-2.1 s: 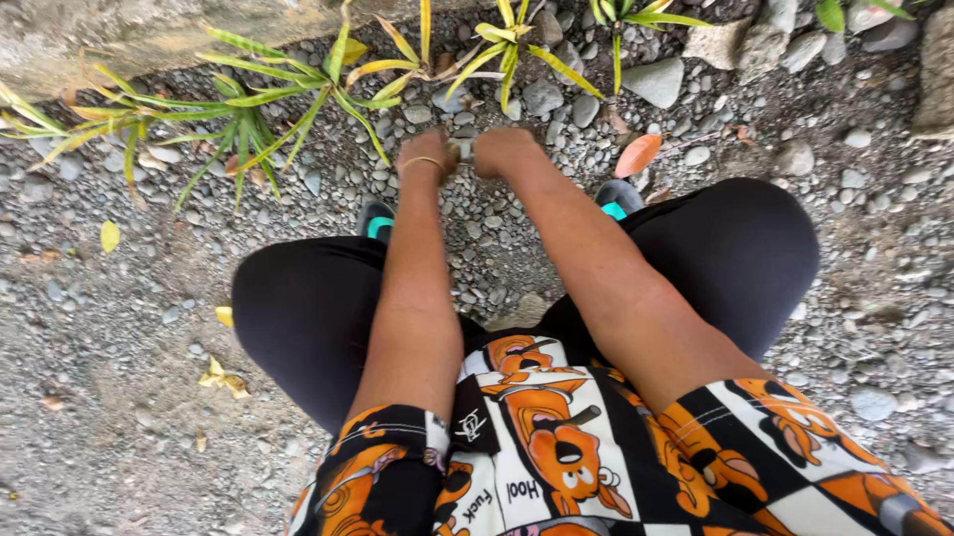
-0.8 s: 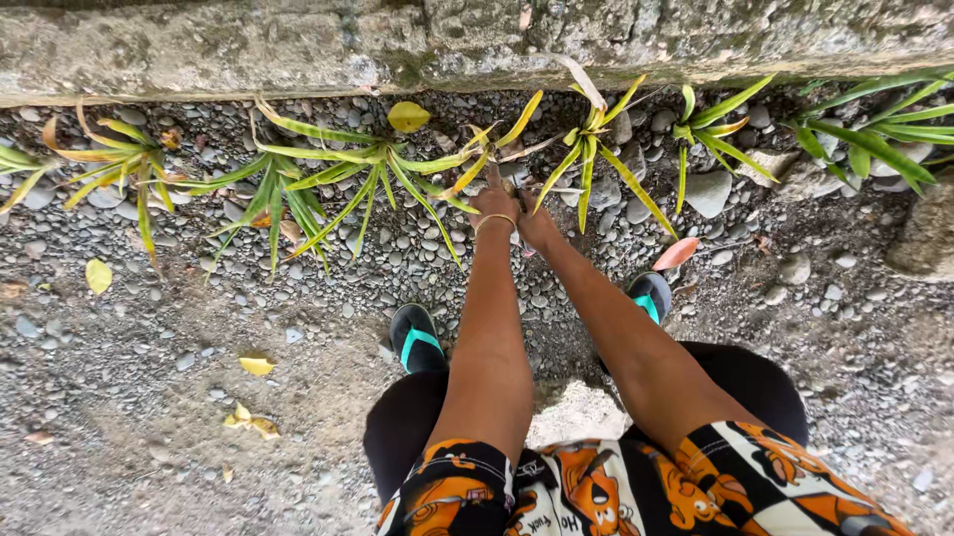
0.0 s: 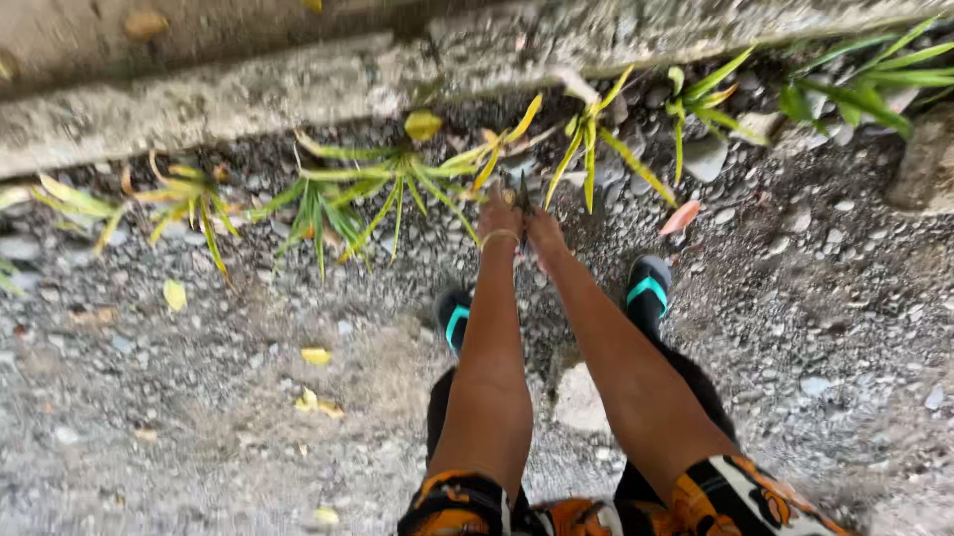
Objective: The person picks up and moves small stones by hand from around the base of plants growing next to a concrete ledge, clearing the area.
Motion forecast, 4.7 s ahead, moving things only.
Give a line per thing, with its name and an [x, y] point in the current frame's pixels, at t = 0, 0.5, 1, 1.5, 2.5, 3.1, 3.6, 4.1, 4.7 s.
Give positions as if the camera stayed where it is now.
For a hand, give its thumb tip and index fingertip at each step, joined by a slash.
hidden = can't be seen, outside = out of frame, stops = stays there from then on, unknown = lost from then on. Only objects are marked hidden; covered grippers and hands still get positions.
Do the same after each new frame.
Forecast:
left hand: [517, 218]/[491, 190] [518, 206]/[491, 176] [519, 207]/[490, 176] [521, 215]/[498, 180] [502, 207]/[484, 183] [507, 216]/[481, 178] [506, 215]/[494, 207] [502, 191]/[499, 180] [520, 196]/[504, 165]
right hand: [521, 216]/[512, 212] [525, 212]/[519, 207] [524, 216]/[516, 209] [525, 217]/[521, 203] [503, 213]/[508, 216] [499, 214]/[501, 201] [512, 221]/[519, 209] [535, 209]/[533, 190] [552, 215]/[543, 191]

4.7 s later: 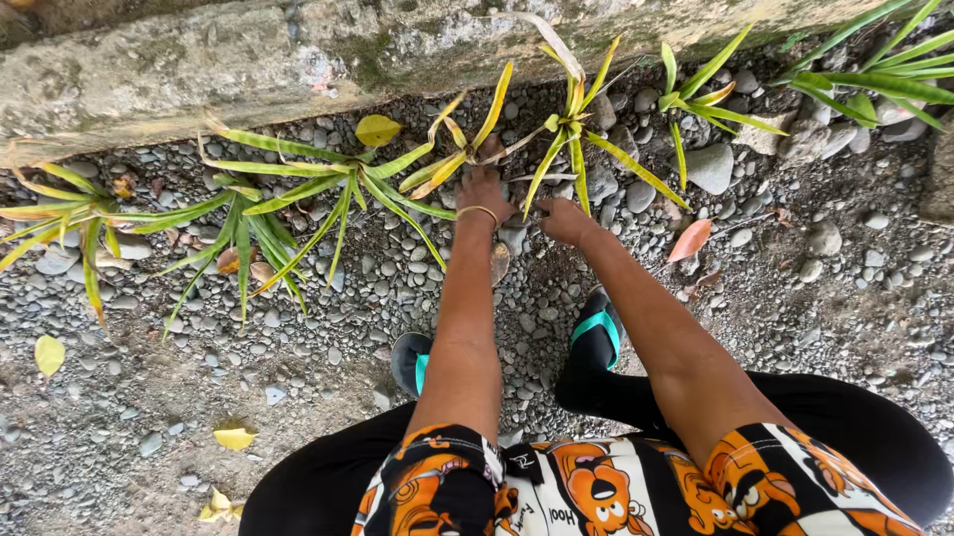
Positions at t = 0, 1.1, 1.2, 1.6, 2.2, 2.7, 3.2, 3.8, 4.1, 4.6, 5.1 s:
small metal digging blade: [534, 208] [534, 196] [531, 193] [528, 193] [538, 164] [524, 160] [508, 171] [532, 188] [502, 187] [520, 212] [519, 187]
left hand: [510, 205]/[492, 174] [489, 160]/[485, 159] [480, 160]/[484, 156] [485, 162]/[469, 158] [468, 182]/[443, 151] [462, 167]/[453, 162] [469, 148]/[450, 112] [457, 171]/[426, 159] [463, 162]/[465, 169] [464, 159]/[483, 164] [484, 184]/[475, 184]
right hand: [545, 226]/[535, 203] [530, 205]/[534, 183] [531, 212]/[533, 208] [534, 226]/[535, 220] [534, 187]/[538, 172] [540, 208]/[539, 198] [518, 185]/[520, 171] [539, 213]/[538, 205] [510, 212]/[502, 202] [519, 228]/[520, 230] [531, 215]/[533, 198]

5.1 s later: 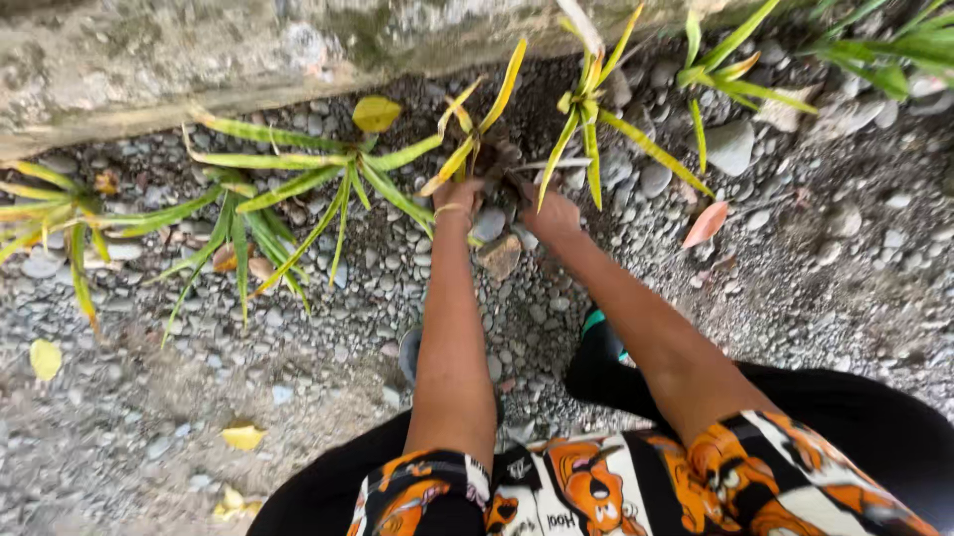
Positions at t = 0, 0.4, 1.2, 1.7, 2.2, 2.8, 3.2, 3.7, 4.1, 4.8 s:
small metal digging blade: [514, 185] [500, 190] [542, 152] [526, 157] [521, 169] [514, 182] [503, 192] [520, 200] [514, 182] hidden
left hand: [479, 180]/[468, 180] [473, 184]/[456, 169] [477, 165]/[464, 155] [444, 138]/[438, 107] [455, 158]/[462, 147] [469, 177]/[455, 155] [452, 163]/[463, 156] [470, 204]/[456, 185] [483, 192]/[475, 178] [444, 136]/[424, 101]
right hand: [527, 214]/[529, 196] [509, 218]/[503, 194] [542, 190]/[534, 163] [532, 171]/[528, 157] [542, 193]/[532, 160] [524, 211]/[524, 207] [516, 204]/[521, 173] [532, 209]/[531, 199] [523, 205]/[518, 195] [525, 182]/[529, 142]

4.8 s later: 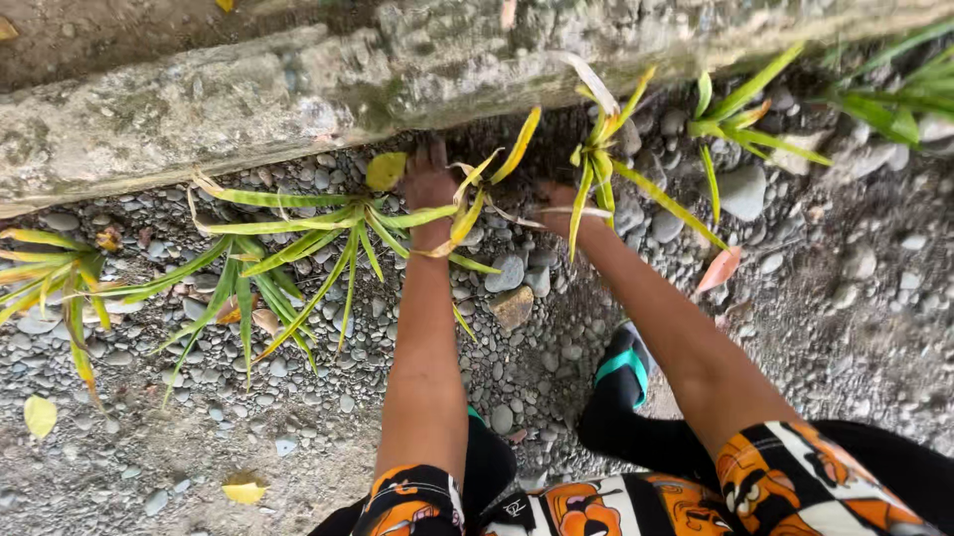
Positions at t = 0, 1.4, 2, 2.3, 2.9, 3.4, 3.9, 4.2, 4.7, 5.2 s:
small metal digging blade: hidden [529, 210] [521, 214] [543, 197] hidden hidden [532, 219] [543, 242] [537, 244] [521, 182]
smooth blue-gray stone: [505, 272] [505, 272] [505, 272] [505, 272] [505, 272] [505, 272] [505, 272] [508, 279] [480, 257] [421, 176]
broad yellow fallen leaf: [385, 171] [385, 171] [385, 171] [385, 171] [409, 160] hidden hidden hidden hidden hidden
left hand: [452, 172]/[432, 140] [474, 205]/[470, 186] [474, 206]/[470, 205] [469, 213]/[468, 190] [461, 175]/[441, 139] [479, 182]/[471, 156] [469, 213]/[465, 202] [518, 277]/[499, 242] [484, 262]/[464, 242] [439, 173]/[411, 167]
right hand: [533, 215]/[536, 176] [548, 232]/[542, 224] [536, 242]/[533, 218] [549, 208]/[551, 199] [494, 202]/[495, 186] [534, 208]/[525, 178] [544, 243]/[544, 228] [555, 270]/[548, 248] [544, 261]/[545, 236] [525, 202]/[530, 167]

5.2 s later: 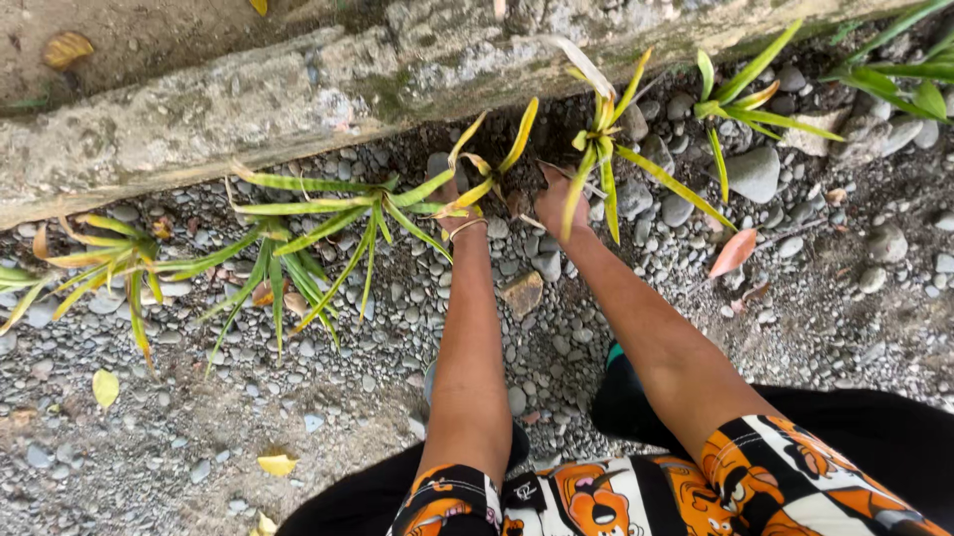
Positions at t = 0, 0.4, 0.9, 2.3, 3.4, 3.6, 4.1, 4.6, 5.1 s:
small metal digging blade: [537, 174] hidden hidden [539, 196] [547, 173] [546, 180] [544, 200] stops
smooth blue-gray stone: [441, 168] [466, 132] [497, 133] stops
angular tan stone: [520, 293] [520, 293] [520, 293] [520, 293] [520, 293] [520, 293] [530, 275] [529, 189] [526, 178]
left hand: [458, 168]/[432, 164] [464, 144]/[440, 128] [489, 142]/[480, 126] [500, 217]/[483, 204] [478, 163]/[467, 145] [480, 164]/[464, 142] [536, 293]/[527, 257] [540, 196]/[514, 174] [525, 188]/[523, 162]
right hand: [541, 194]/[545, 159] [540, 186]/[524, 160] [545, 190]/[548, 164] [553, 211]/[547, 201] [551, 190]/[552, 163] [550, 212]/[546, 198] [548, 209]/[554, 205] [551, 203]/[558, 194] [549, 209]/[550, 186]

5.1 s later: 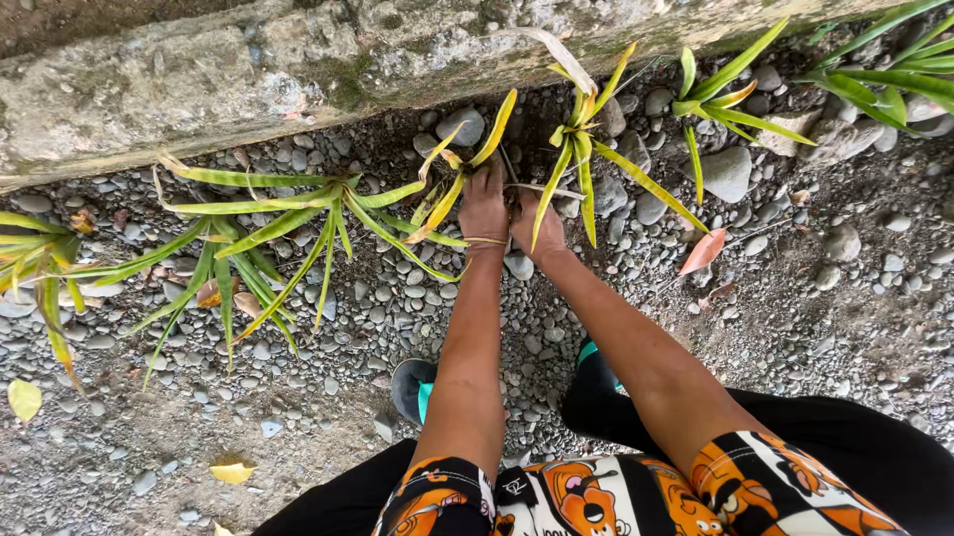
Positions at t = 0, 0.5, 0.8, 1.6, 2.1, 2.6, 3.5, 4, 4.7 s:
small metal digging blade: [514, 198] [504, 232] [532, 212] [523, 205] [523, 231] [497, 238] [492, 224] [488, 216] [541, 241]
left hand: [495, 188]/[494, 160] [477, 229]/[446, 218] [481, 230]/[450, 214] [507, 215]/[484, 199] [472, 241]/[463, 223] [462, 240]/[461, 214] [465, 238]/[442, 210] [465, 240]/[451, 219] [525, 177]/[530, 145]
right hand: [519, 211]/[521, 186] [516, 240]/[524, 240] [536, 237]/[537, 217] [530, 235]/[526, 229] [533, 247]/[534, 236] [524, 265]/[513, 244] [517, 253]/[509, 233] [520, 250]/[507, 223] [535, 254]/[530, 231]

